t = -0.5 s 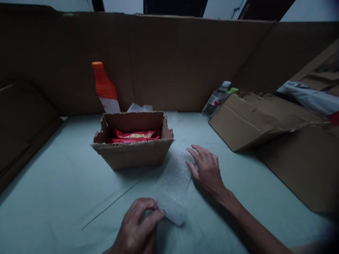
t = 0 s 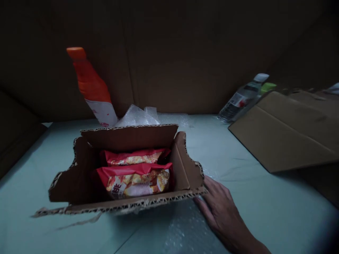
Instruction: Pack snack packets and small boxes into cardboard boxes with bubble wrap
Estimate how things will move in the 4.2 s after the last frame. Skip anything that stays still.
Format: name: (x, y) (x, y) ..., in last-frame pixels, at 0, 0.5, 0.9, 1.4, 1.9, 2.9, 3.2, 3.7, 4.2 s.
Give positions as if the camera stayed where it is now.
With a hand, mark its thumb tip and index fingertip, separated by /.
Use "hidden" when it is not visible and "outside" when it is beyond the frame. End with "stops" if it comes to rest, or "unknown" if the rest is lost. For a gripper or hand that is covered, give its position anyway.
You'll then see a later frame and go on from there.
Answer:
clear bubble wrap sheet: (190, 224) (191, 244) outside outside outside outside outside outside (129, 207)
right hand: (199, 196)/(191, 180) (195, 195)/(189, 181) outside outside outside outside outside outside (153, 211)/(147, 202)

